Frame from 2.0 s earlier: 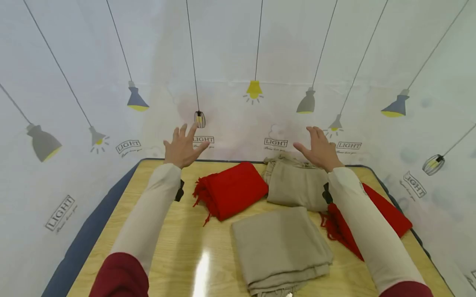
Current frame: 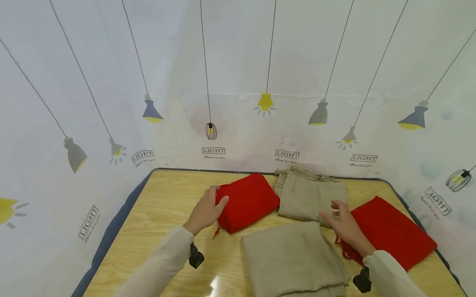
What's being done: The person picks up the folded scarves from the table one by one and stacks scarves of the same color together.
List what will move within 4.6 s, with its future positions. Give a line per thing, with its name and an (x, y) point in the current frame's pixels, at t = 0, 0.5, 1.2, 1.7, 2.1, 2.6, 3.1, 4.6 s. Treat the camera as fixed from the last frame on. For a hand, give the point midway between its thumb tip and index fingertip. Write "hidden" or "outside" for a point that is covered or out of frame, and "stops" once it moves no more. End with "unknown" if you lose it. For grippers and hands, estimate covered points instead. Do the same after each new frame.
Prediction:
folded beige scarf: (293, 262) (293, 262) (293, 262) (291, 261) (290, 261) (285, 263) (264, 263) (221, 246)
left hand: (226, 191) (235, 208) (240, 229) (250, 242) (260, 244) (257, 248) (238, 243) (199, 223)
right hand: (323, 203) (321, 214) (319, 225) (315, 234) (313, 238) (304, 246) (285, 243) (250, 230)

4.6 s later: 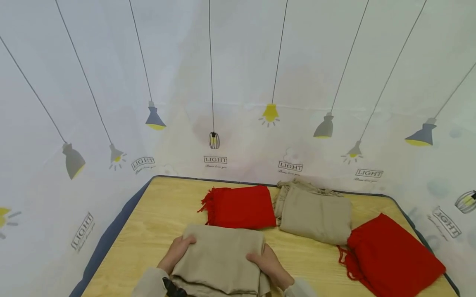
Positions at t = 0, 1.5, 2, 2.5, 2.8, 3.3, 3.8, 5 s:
folded beige fringed scarf: (313, 211) (313, 211) (313, 211) (313, 211) (313, 211) (316, 210) (315, 211) (315, 223)
left hand: (198, 233) (209, 218) (245, 210) (268, 206) (278, 203) (285, 201) (285, 200) (289, 208)
right hand: (250, 243) (287, 238) (317, 224) (333, 213) (338, 211) (340, 207) (338, 208) (332, 210)

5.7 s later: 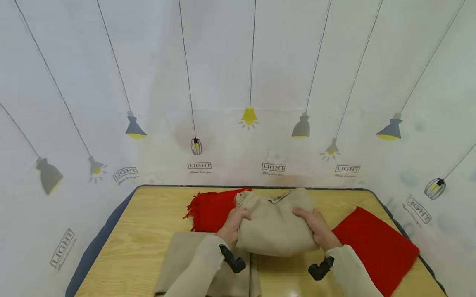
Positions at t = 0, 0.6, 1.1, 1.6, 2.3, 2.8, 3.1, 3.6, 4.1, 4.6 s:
folded beige fringed scarf: (274, 222) (248, 235) (227, 244) (211, 254) (209, 261) (206, 262) (201, 264) (192, 266) stops
left hand: (250, 212) (224, 222) (201, 231) (187, 243) (185, 247) (183, 249) (178, 252) (168, 256) (155, 252) (162, 231)
right hand: (292, 206) (270, 213) (253, 220) (239, 230) (241, 239) (237, 242) (233, 243) (225, 246) (237, 242) (252, 225)

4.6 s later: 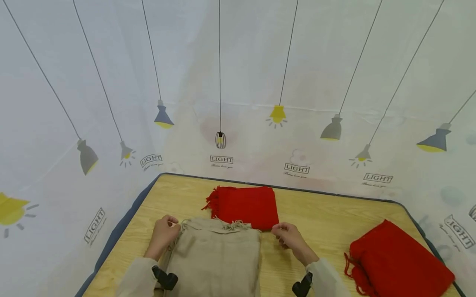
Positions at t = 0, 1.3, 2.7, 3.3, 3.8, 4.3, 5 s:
folded red fringed scarf: (244, 206) (246, 204) (255, 195) (274, 202) (288, 216) (300, 235) (315, 267)
left hand: (182, 221) (218, 198) (236, 182) (253, 182) (262, 192) (273, 209) (285, 236)
right hand: (271, 226) (277, 201) (280, 194) (302, 197) (315, 211) (329, 230) unknown

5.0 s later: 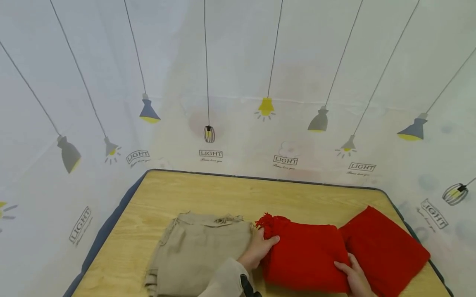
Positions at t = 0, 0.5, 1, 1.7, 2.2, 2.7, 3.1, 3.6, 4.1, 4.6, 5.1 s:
folded red fringed scarf: (304, 255) (301, 262) (302, 263) (306, 266) (307, 256) stops
folded red scarf: (384, 249) (384, 249) (384, 249) (384, 249) (384, 249) (384, 249) (384, 249) (378, 248) (377, 248) (372, 250) (370, 254)
left hand: (276, 227) (271, 237) (268, 241) (266, 238) (274, 229) (305, 238) (329, 256) (344, 261) (345, 261) (347, 259) (353, 263)

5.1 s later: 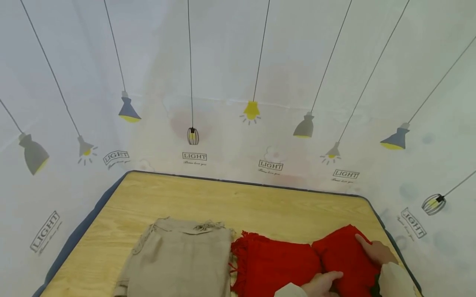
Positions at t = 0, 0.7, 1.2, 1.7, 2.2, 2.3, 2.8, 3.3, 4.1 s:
folded red scarf: (351, 262) (361, 267) (355, 259) (342, 256) (321, 252) (316, 251) (296, 253) (285, 259) hidden
left hand: (334, 272) (341, 273) (334, 261) (311, 248) (287, 237) (283, 237) (262, 235) (249, 243) unknown
right hand: (358, 239) (371, 237) (367, 226) (356, 224) (339, 224) (335, 225) (320, 228) (309, 234) unknown

